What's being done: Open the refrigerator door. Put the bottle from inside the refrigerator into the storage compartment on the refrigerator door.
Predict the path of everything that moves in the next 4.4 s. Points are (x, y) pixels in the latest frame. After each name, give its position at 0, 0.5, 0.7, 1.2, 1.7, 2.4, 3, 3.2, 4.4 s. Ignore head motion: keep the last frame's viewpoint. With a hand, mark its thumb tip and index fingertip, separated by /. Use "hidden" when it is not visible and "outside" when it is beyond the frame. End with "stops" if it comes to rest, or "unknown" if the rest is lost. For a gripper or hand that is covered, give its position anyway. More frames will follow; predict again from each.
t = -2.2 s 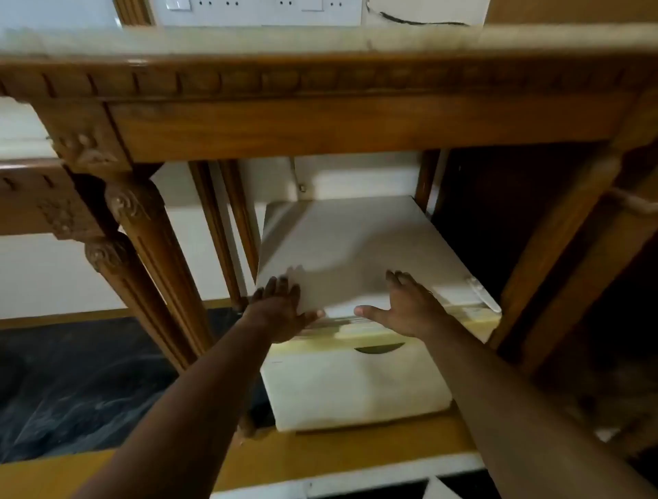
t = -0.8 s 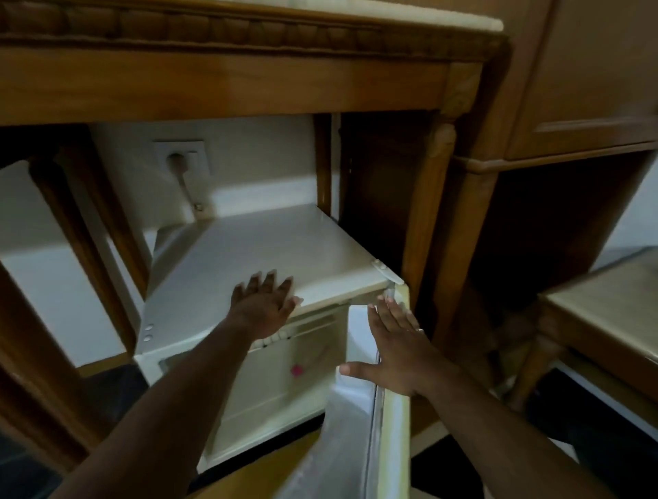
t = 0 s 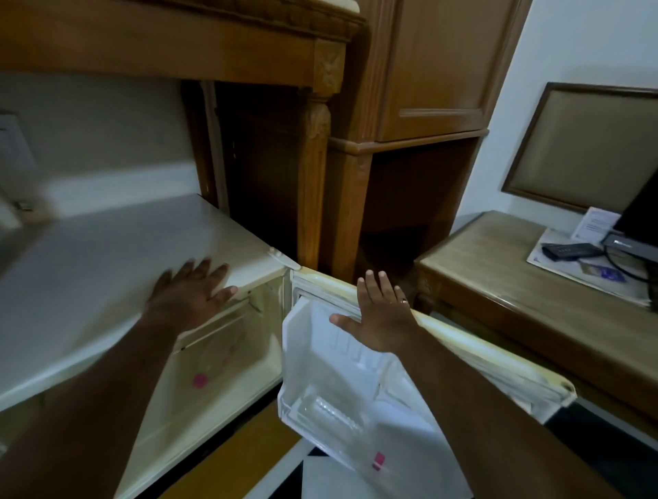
clear bottle with pink cap: (334, 424) (334, 424) (334, 424) (325, 389) (304, 386) stops
clear bottle with pink cap: (403, 389) (403, 389) (403, 389) (403, 389) (403, 389) (403, 389) (430, 398) (437, 403) (332, 337)
right hand: (334, 314)/(362, 277) (327, 430)/(331, 406) (349, 435)/(368, 438) (350, 388)/(355, 394) (297, 371)/(313, 364) (302, 371)/(316, 352) (425, 449)/(437, 388) (466, 468)/(452, 382) (331, 296)/(346, 275)

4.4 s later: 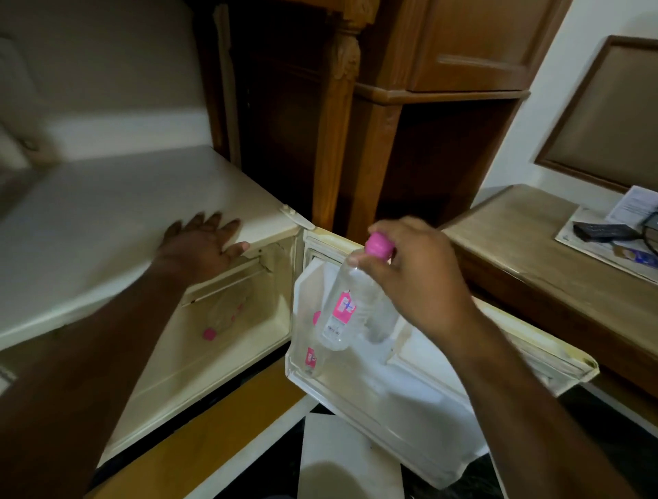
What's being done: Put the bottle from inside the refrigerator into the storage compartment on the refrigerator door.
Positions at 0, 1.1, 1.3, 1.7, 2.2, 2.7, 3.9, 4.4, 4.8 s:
white mini refrigerator door: (422, 370) (422, 370) (422, 370) (422, 370) (422, 370) (422, 370) (422, 370) (412, 357) (350, 385)
clear bottle with pink cap: (350, 298) (322, 349) (338, 353) stops
clear bottle with pink cap: (227, 309) (227, 309) (227, 309) (212, 320) (191, 335) (281, 368) (357, 372) (368, 380) (368, 380)
right hand: (350, 256)/(367, 235) (291, 310)/(303, 305) (238, 336)/(236, 325) (212, 331)/(212, 326) (184, 356)/(179, 353) (287, 349)/(290, 339) (350, 349)/(351, 330) (415, 326)/(445, 282) (378, 420)/(390, 326)

